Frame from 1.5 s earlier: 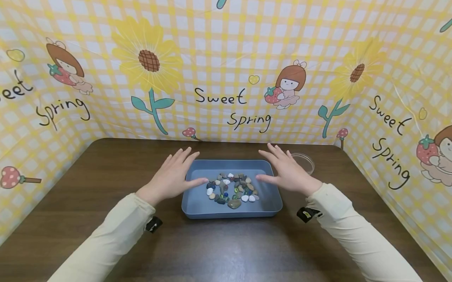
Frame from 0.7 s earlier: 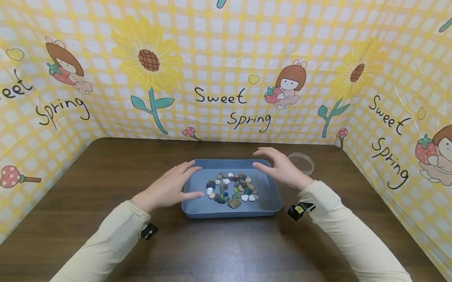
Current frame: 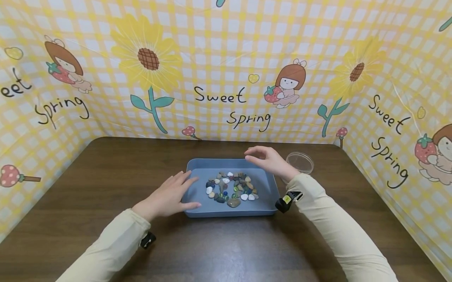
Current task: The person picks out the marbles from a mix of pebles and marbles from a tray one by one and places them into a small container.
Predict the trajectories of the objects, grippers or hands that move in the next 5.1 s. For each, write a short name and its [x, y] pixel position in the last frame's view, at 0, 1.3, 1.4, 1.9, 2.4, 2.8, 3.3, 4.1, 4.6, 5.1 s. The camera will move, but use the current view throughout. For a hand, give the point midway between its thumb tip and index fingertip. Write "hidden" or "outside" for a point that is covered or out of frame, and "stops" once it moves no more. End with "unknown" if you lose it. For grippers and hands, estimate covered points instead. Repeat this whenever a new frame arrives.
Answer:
right hand: [238, 156] [234, 164] [234, 165] [232, 171] [234, 179] stops

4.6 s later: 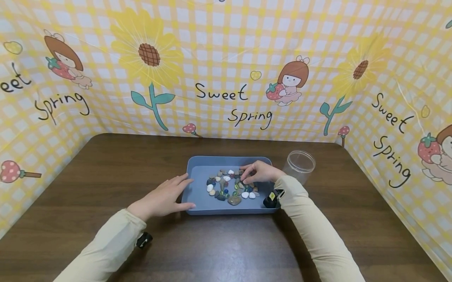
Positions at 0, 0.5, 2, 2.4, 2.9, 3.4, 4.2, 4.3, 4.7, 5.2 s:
dark glass marble: [243, 181] [242, 179] [242, 172] [246, 168] [256, 164] [267, 161] [287, 155] [289, 155] [295, 154] hidden
right hand: [235, 181] [235, 179] [235, 170] [239, 168] [248, 164] [258, 161] [279, 155] [281, 154] [287, 154] [287, 157]

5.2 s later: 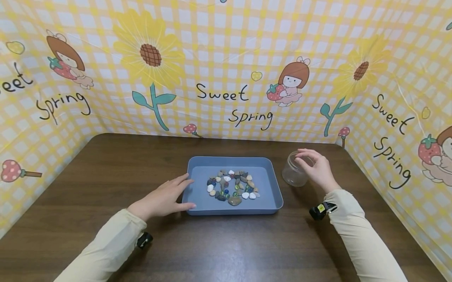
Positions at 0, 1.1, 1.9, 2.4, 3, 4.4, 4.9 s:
right hand: [287, 158] [288, 158] [270, 151] [254, 156] [242, 166] [238, 188] [238, 190]

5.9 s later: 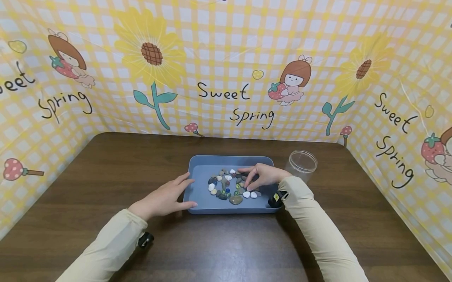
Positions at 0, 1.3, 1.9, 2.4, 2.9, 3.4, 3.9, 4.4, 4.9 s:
green glass marble: [246, 188] [246, 179] [249, 174] [252, 170] [259, 165] [268, 162] [278, 158] [285, 157] [293, 157]
right hand: [238, 188] [239, 179] [243, 173] [245, 170] [252, 166] [261, 162] [270, 158] [278, 157] [285, 157]

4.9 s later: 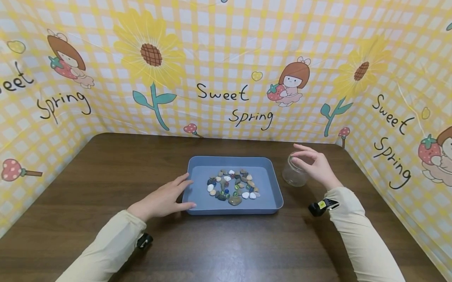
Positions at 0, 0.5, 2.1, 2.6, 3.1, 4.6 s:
right hand: [284, 158] [287, 159] [278, 157] [265, 156] [252, 156] [242, 183]

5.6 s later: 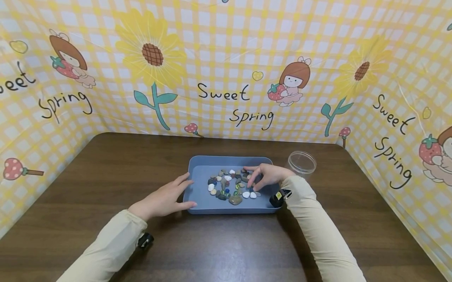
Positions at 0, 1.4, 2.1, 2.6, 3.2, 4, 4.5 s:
teal glass marble: [251, 188] [250, 182] [250, 175] [254, 169] [263, 164] [281, 156] [289, 155]
right hand: [244, 188] [241, 182] [243, 174] [247, 169] [255, 163] [273, 156] [282, 154]

